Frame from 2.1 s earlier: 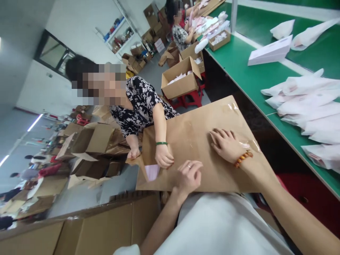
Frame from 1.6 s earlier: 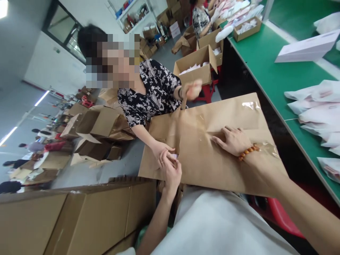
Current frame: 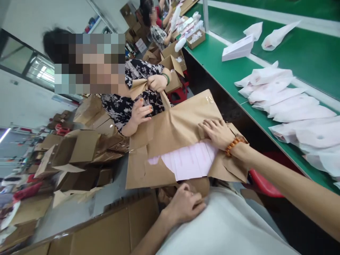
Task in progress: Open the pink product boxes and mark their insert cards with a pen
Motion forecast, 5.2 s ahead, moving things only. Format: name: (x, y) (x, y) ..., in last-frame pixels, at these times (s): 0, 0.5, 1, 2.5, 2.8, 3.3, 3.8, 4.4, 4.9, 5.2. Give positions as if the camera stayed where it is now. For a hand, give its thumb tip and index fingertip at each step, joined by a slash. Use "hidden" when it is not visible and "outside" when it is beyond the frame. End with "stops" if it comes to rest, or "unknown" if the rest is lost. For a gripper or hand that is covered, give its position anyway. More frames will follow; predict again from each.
brown kraft wrapping paper: (183, 142) (180, 153) (173, 152) (208, 154) (292, 117) stops
pale pink product box: hidden (217, 136) (217, 136) (217, 136) (228, 133) (291, 146) outside outside outside outside
left hand: (204, 204)/(197, 206) (183, 179)/(181, 165) (212, 193)/(217, 178) (231, 149)/(228, 138) (226, 148)/(221, 139) (242, 134)/(231, 126) outside outside outside outside
right hand: (201, 137)/(199, 127) (195, 113)/(200, 108) (220, 137)/(228, 128) (252, 147)/(256, 138) (335, 171)/(318, 151) (337, 159)/(331, 130) outside outside outside outside

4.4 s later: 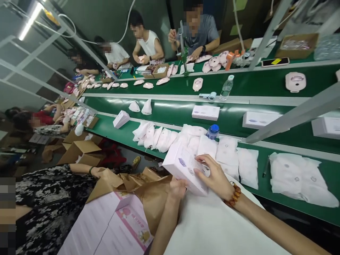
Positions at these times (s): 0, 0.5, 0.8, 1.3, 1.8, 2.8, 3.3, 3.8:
pale pink product box: (186, 169) (183, 166) (182, 165) (182, 168) (182, 169) (181, 169) (180, 167) (195, 172)
left hand: (190, 180)/(185, 158) (188, 180)/(187, 157) (186, 180)/(184, 155) (183, 180)/(184, 161) (187, 186)/(186, 165) (188, 184)/(165, 167) (188, 184)/(168, 167) (181, 191)/(178, 162)
right hand: (195, 168)/(194, 161) (194, 167)/(194, 158) (192, 167)/(193, 157) (189, 178)/(192, 161) (190, 186)/(193, 160) (186, 187)/(192, 162) (189, 188)/(191, 160) (209, 195)/(212, 160)

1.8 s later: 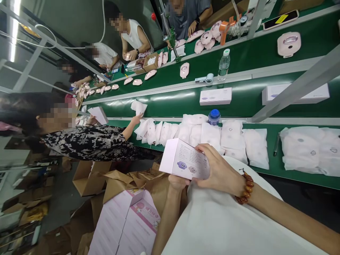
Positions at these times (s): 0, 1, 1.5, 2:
pale pink product box: (184, 161) (184, 161) (184, 159) (198, 162)
left hand: (189, 178)/(187, 156) (190, 176)/(167, 162) (190, 176)/(169, 161) (183, 184)/(179, 154)
right hand: (193, 177)/(193, 151) (188, 178)/(193, 153) (193, 179)/(192, 151) (212, 185)/(211, 149)

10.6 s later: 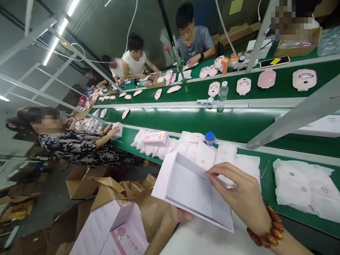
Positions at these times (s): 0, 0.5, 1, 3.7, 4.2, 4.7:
pale pink product box: (194, 191) (192, 187) (198, 183) hidden (240, 219) (248, 224)
pink printed box lid: (156, 138) (156, 138) (156, 138) hidden (205, 193) (212, 201)
clear pen: (265, 169) (265, 169) (265, 169) hidden hidden (291, 231)
right hand: (210, 172)/(209, 178) (200, 196)/(198, 174) (203, 195)/(206, 177) unknown

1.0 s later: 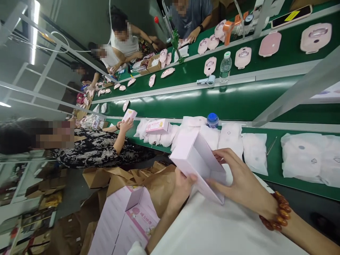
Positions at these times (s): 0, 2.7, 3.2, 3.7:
pale pink product box: (199, 164) hidden (243, 193) (250, 197)
pink printed box lid: (157, 126) hidden (206, 173) (214, 180)
clear pen: (271, 146) hidden hidden (299, 201)

